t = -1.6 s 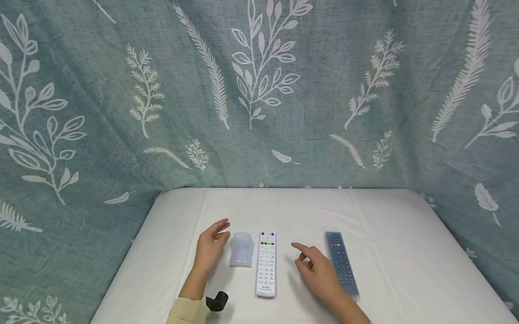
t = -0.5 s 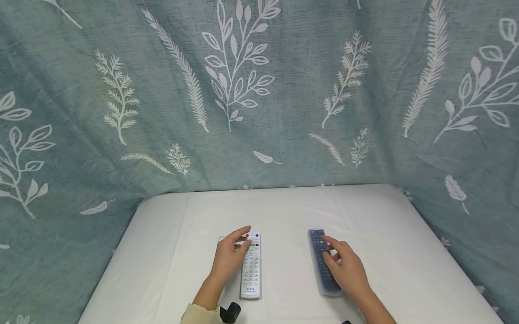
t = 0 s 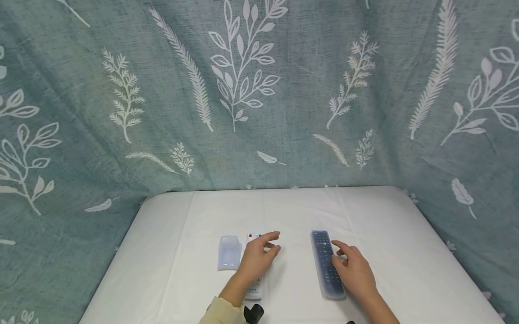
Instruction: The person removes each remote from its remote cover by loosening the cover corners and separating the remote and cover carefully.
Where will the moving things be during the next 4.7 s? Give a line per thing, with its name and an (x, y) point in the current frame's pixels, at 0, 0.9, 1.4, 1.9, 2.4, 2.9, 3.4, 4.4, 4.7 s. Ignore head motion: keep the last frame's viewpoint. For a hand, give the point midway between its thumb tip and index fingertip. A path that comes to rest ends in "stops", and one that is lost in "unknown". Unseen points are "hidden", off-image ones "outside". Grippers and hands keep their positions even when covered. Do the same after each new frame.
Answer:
black remote control: (327, 264) (327, 264) (326, 263) (324, 263) (310, 258) (292, 256) (285, 256) (285, 252) (285, 249)
long translucent silicone remote cover: (328, 266) (328, 266) (327, 266) (324, 265) (311, 261) (292, 258) (285, 259) (285, 254) (285, 251)
left hand: (285, 237) (312, 252) (322, 259) (321, 261) (308, 253) (290, 249) (283, 249) (282, 249) (280, 243)
right hand: (337, 245) (338, 253) (337, 254) (333, 252) (320, 247) (302, 245) (296, 244) stops

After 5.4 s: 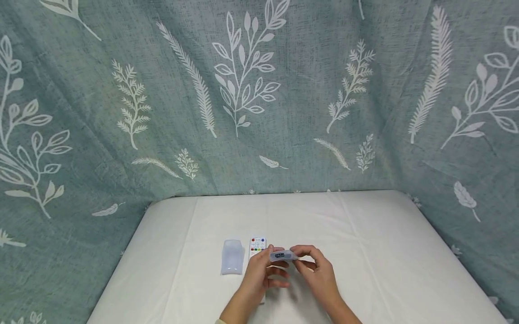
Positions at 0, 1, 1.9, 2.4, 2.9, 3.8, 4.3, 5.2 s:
long translucent silicone remote cover: (286, 256) (290, 267) stops
left hand: (286, 245) (288, 251) (288, 256) (287, 247) (290, 237) (292, 239) stops
right hand: (298, 252) (302, 255) (298, 235) (297, 238) (296, 239) (296, 239) (298, 238) (300, 235)

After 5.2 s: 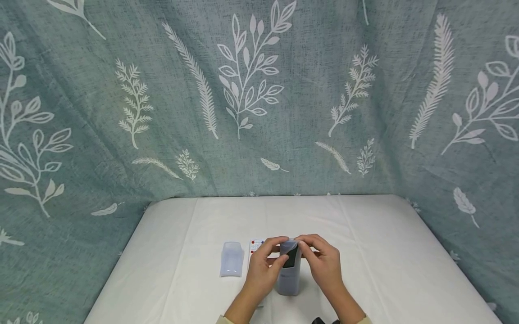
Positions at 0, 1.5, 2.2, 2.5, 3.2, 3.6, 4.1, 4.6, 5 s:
right hand: (302, 238) (298, 233) (300, 242) (298, 246) (296, 249) stops

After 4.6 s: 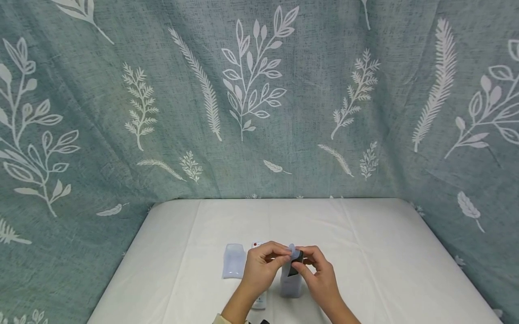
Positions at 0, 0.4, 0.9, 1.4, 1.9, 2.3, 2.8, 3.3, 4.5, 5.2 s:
left hand: (296, 253) (294, 250) (290, 246) (287, 244) (288, 243) (287, 244) (292, 245) (295, 252) (295, 261) (294, 265)

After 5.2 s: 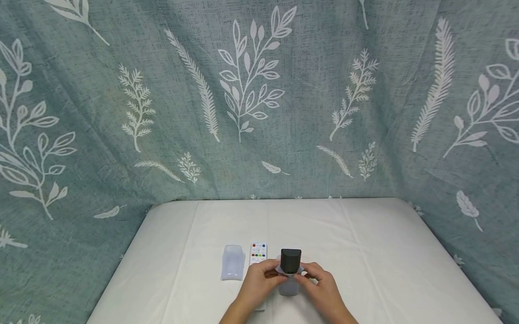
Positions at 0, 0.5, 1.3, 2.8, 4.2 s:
long translucent silicone remote cover: (289, 279) (286, 278) (286, 277) (286, 276) (270, 253)
left hand: (293, 267) (291, 267) (289, 272) (291, 269) (275, 255)
right hand: (298, 264) (295, 268) (294, 270) (295, 266) (300, 254)

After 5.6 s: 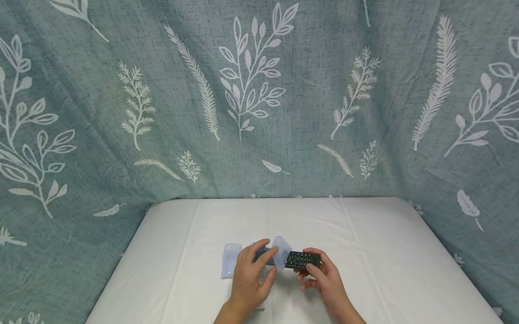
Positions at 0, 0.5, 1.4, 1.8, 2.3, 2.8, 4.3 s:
black remote control: (295, 260) (297, 264) (307, 266) (306, 266) (303, 270) (301, 270) (297, 263)
long translucent silicone remote cover: (277, 255) (280, 260) (292, 265) (292, 267) (289, 266) (285, 265) (275, 257)
left hand: (282, 253) (293, 250) (300, 258) (300, 259) (298, 258) (294, 256) (278, 247)

